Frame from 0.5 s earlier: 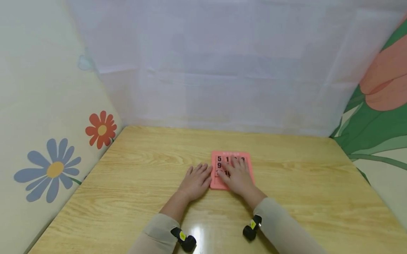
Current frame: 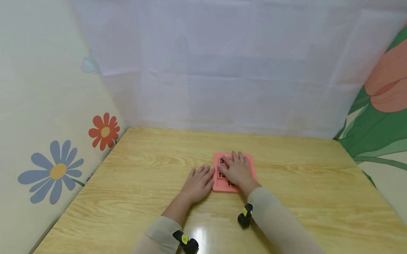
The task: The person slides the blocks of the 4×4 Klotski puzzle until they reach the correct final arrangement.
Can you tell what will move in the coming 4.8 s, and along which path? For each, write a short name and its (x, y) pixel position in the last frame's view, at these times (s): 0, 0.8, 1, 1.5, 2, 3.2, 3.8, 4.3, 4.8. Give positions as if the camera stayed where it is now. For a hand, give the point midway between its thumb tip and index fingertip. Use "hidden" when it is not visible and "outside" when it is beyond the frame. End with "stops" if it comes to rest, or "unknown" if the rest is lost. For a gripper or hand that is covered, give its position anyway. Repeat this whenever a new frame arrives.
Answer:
right hand: (207, 159) (207, 165) (207, 166) (217, 163) (235, 162) (230, 164) (233, 170) (234, 165) (234, 164)

